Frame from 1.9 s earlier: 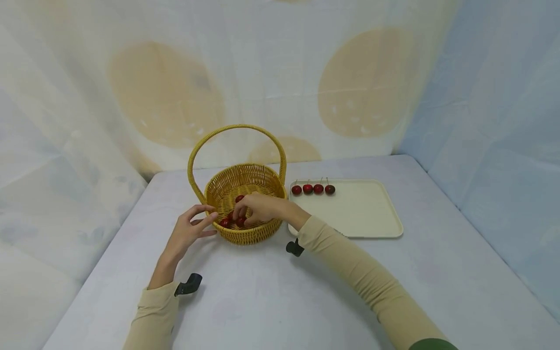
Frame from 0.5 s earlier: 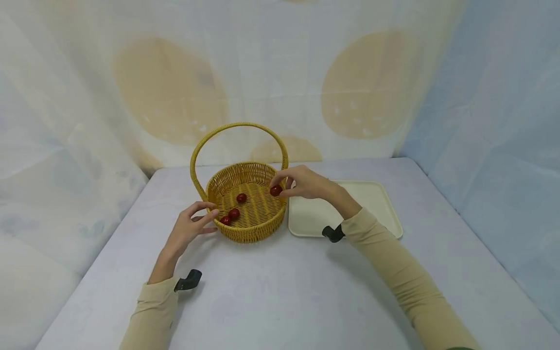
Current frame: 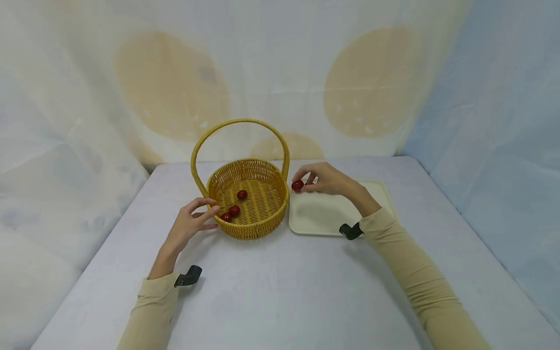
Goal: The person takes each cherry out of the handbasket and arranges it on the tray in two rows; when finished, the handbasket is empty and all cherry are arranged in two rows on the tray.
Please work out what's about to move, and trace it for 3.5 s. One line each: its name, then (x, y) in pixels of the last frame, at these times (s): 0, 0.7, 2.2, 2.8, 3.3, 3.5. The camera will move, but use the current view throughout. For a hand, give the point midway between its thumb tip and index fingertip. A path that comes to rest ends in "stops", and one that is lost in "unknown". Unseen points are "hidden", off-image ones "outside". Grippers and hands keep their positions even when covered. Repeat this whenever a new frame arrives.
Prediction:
red cherry: (297, 185) (296, 201) stops
right hand: (299, 187) (299, 203) (297, 203) (298, 196) (288, 185) (280, 186)

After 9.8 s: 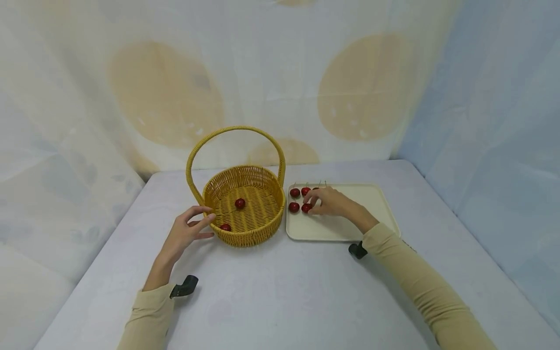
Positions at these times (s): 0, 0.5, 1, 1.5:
right hand: (308, 209) (308, 204) (288, 192) (260, 202)

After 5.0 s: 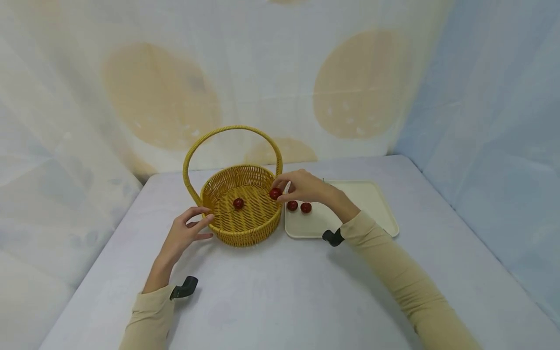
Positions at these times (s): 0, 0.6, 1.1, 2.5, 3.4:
red cherry: (276, 193) (307, 194) (316, 201) (316, 206) hidden
right hand: (277, 196) (308, 196) (318, 202) (311, 193) (264, 195)

